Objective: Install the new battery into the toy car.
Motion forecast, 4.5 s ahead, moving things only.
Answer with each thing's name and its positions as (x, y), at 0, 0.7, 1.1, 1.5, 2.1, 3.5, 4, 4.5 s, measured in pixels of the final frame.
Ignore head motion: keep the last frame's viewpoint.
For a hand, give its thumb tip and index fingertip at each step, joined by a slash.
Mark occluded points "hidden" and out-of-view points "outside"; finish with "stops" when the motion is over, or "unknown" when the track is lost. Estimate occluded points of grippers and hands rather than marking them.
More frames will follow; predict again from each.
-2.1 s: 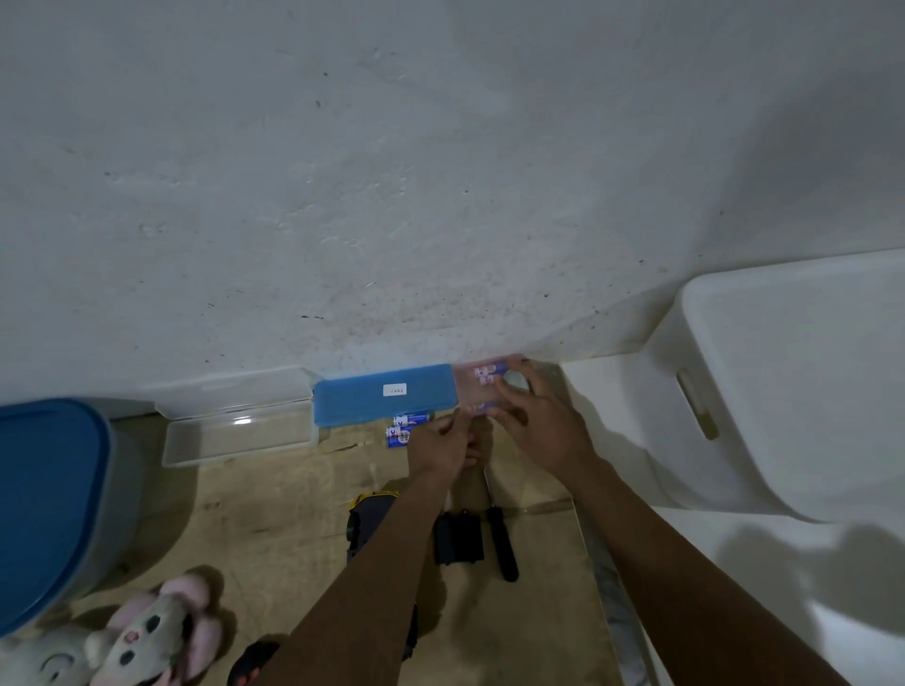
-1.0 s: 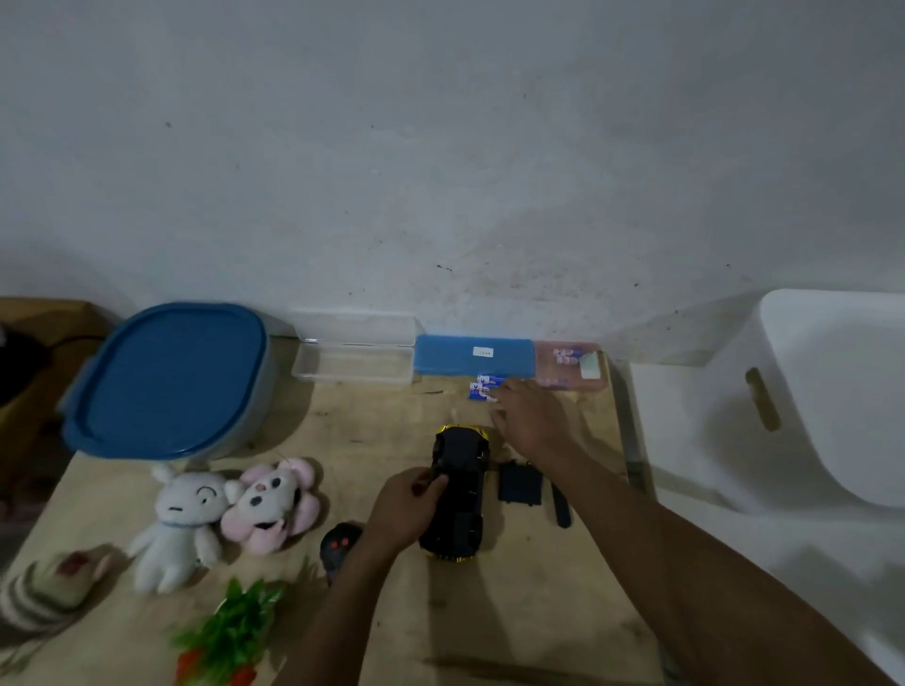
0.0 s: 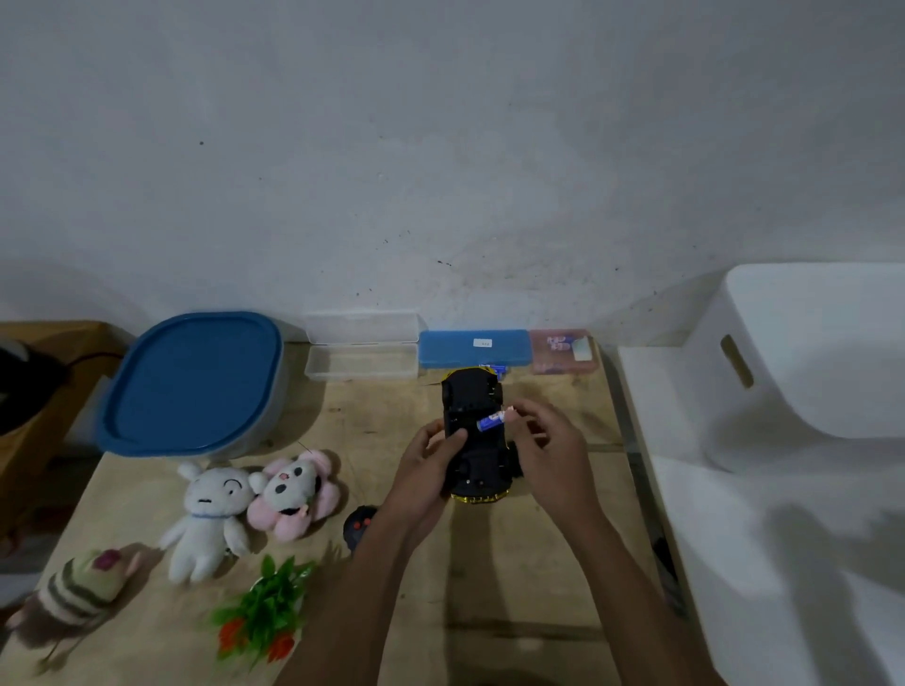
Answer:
yellow toy car with black underside: (475, 434) (481, 428) (470, 431) (438, 419) (433, 403) (436, 418) (444, 426) (449, 422)
blue and white AA battery: (493, 420) (483, 414) (470, 414) (433, 401) (427, 386) (435, 401) (443, 410) (449, 406)
blue and white AA battery: (487, 375) (487, 375) (487, 375) (487, 375) (485, 380) (432, 416) (448, 421) (453, 416)
left hand: (463, 436)/(459, 426) (474, 437)/(458, 394) (461, 437)/(445, 398) (428, 422)/(410, 393) (419, 407)/(408, 378) (422, 433)/(406, 389) (429, 441)/(413, 395) (432, 437)/(420, 395)
right hand: (513, 409)/(506, 400) (503, 408)/(506, 415) (486, 419)/(489, 419) (499, 383)/(492, 373) (491, 391)/(490, 381) (435, 417)/(434, 403) (430, 418)/(468, 385) (435, 414)/(462, 383)

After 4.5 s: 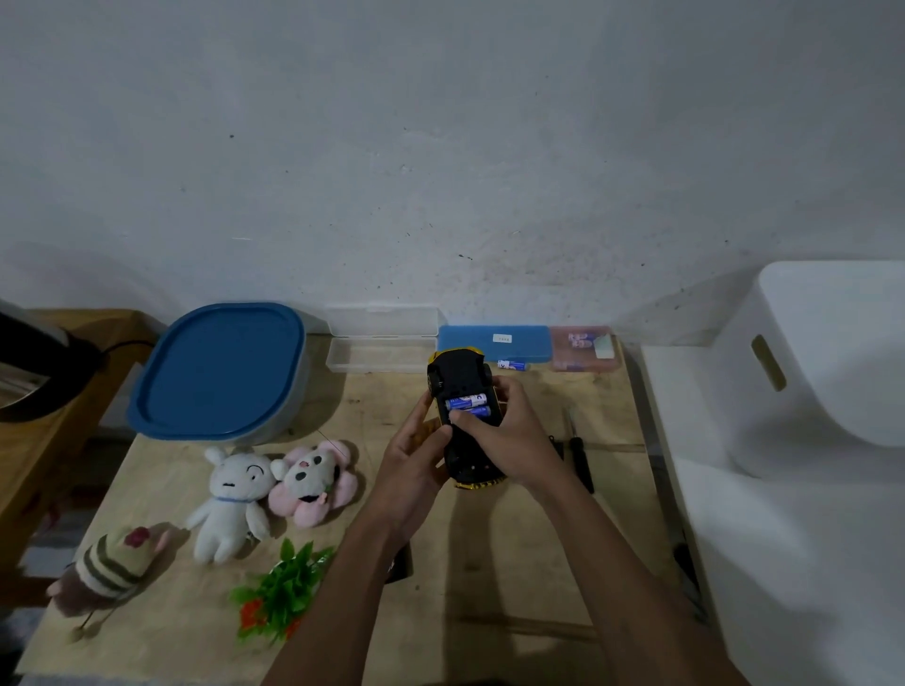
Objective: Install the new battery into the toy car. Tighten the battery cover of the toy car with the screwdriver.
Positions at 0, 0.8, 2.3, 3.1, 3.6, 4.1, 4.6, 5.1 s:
yellow toy car with black underside: (467, 417) (444, 390) (455, 417) (462, 419) (455, 419) (470, 429) stops
blue and white AA battery: (467, 402) (438, 376) (453, 399) (458, 403) (451, 401) (447, 411) hidden hidden
blue and white AA battery: (471, 412) (441, 388) (458, 413) (462, 416) (455, 414) (447, 425) hidden hidden
blue and white AA battery: (512, 365) (508, 365) (459, 429) (465, 428) (458, 426) (452, 440) hidden hidden
black battery cover: (557, 450) (557, 450) hidden (543, 453) (533, 417) (476, 417) (473, 426) (475, 426)
left hand: (449, 432)/(438, 389) (427, 392)/(418, 370) (442, 418)/(440, 396) (444, 421)/(439, 392) (435, 419)/(434, 395) (445, 424)/(459, 402) (450, 427)/(463, 403) (456, 424)/(460, 400)
right hand: (453, 409)/(480, 379) (524, 397)/(516, 379) (474, 422)/(474, 416) (550, 447)/(562, 436) (552, 410)/(550, 405) (496, 402)/(496, 396) (491, 412)/(492, 404) (488, 411)/(511, 395)

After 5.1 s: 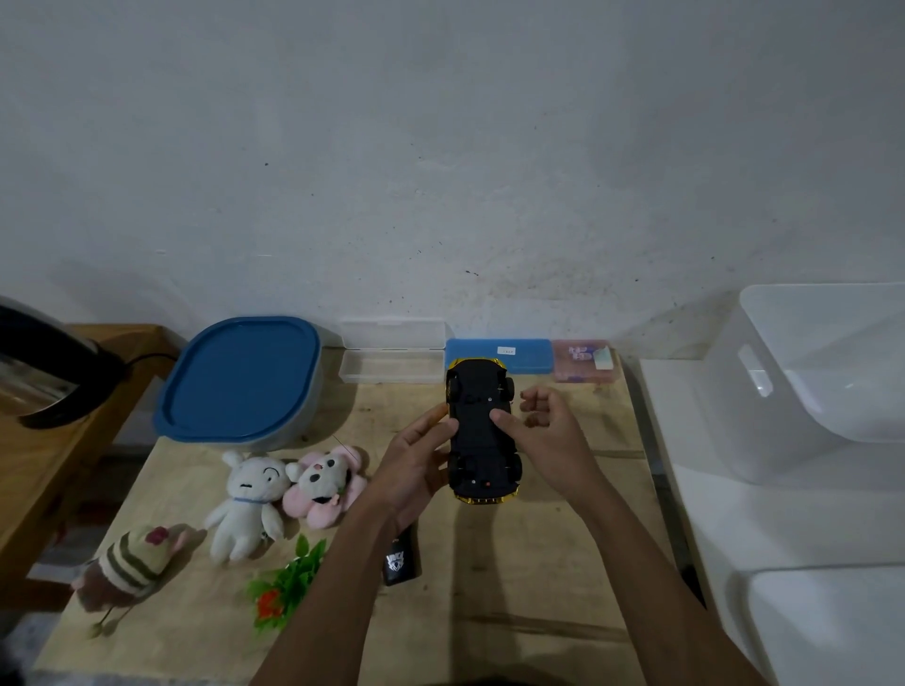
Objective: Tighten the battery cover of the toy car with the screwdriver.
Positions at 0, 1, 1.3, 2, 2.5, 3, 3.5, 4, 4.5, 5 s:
yellow toy car with black underside: (482, 430) (484, 434) (486, 430) (461, 415) (462, 416) (464, 420) stops
black battery cover: (481, 427) (486, 431) (489, 427) (465, 413) (467, 415) (470, 420) stops
black-handled screwdriver: (574, 451) (575, 451) (574, 450) (527, 405) (520, 407) stops
left hand: (463, 423)/(466, 403) (470, 421)/(473, 418) (473, 415)/(469, 405) (451, 401)/(440, 390) (453, 404)/(442, 393) (456, 407)/(445, 396) (460, 413)/(446, 398) stops
right hand: (493, 411)/(514, 398) (561, 443)/(576, 434) (574, 462)/(572, 469) (521, 399)/(516, 398) (518, 400)/(513, 401) (518, 400)/(518, 409) (511, 401)/(528, 402) (514, 385)/(522, 393) (510, 386)/(526, 403) (510, 381)/(538, 412)

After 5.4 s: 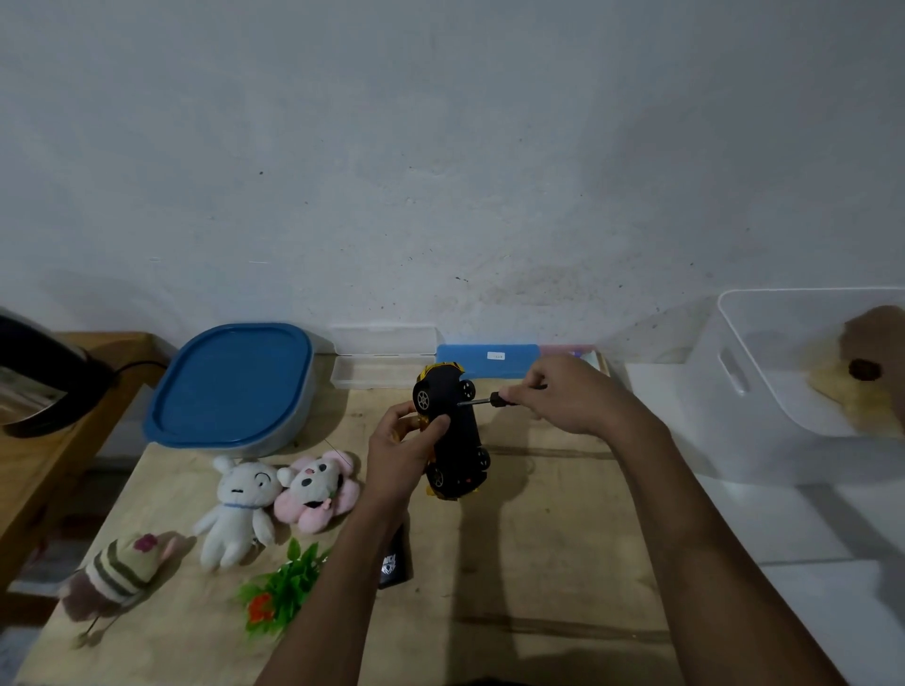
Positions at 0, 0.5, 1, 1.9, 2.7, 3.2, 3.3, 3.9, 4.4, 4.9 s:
right hand: (501, 384)/(534, 406) (495, 388)/(519, 402) (490, 403)/(509, 395) (498, 386)/(521, 410) (497, 387)/(515, 388) (494, 391)/(511, 390) (496, 378)/(521, 403) (496, 397)/(518, 401) (497, 387)/(520, 406) (501, 387)/(520, 423)

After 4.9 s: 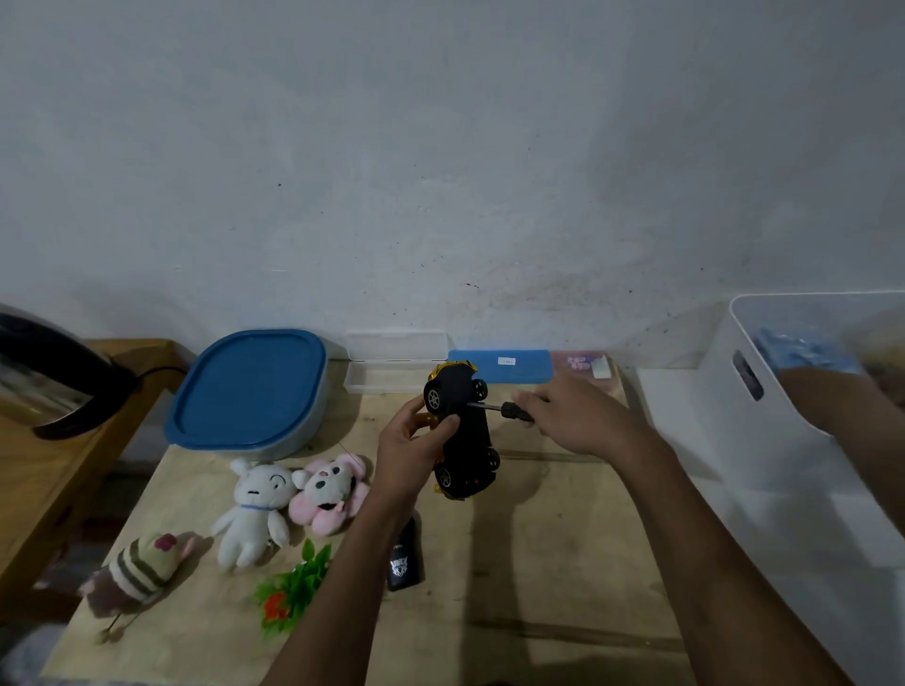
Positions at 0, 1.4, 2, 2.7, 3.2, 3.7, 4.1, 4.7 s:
right hand: (513, 391)/(533, 427) (506, 413)/(528, 434) (501, 417)/(513, 441) (507, 423)/(524, 418) (511, 393)/(532, 424) (501, 416)/(520, 415) (501, 421)/(523, 412) (505, 395)/(521, 440)

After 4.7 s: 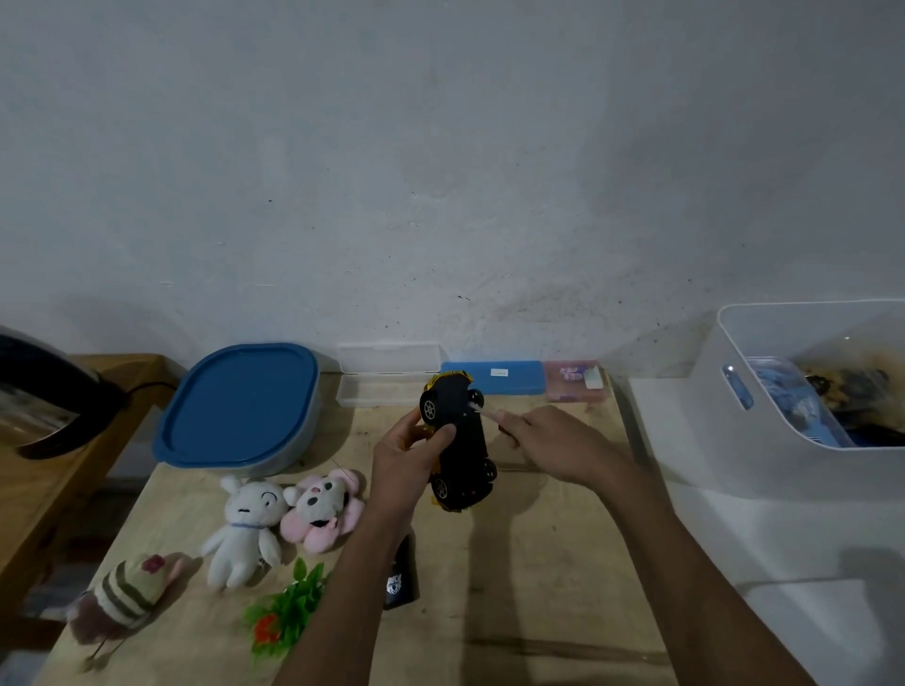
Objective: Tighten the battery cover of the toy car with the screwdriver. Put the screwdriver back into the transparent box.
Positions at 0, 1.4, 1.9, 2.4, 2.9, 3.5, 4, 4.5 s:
yellow toy car with black underside: (457, 440) (495, 502) (496, 503) (475, 501) stops
black-handled screwdriver: (505, 424) (570, 435) (558, 441) (485, 413) (398, 388) (379, 391) hidden hidden
left hand: (450, 428)/(445, 403) (514, 487)/(474, 452) (516, 477)/(468, 449) (374, 385)/(351, 402) (343, 396)/(346, 401) (344, 396)/(350, 407) (339, 383)/(359, 409) (355, 385)/(359, 393)
right hand: (496, 407)/(513, 452) (551, 440)/(552, 456) (543, 444)/(543, 462) (480, 414)/(474, 425) (403, 388)/(400, 386) (390, 377)/(394, 349) (385, 402)/(390, 386) (400, 405)/(396, 380)

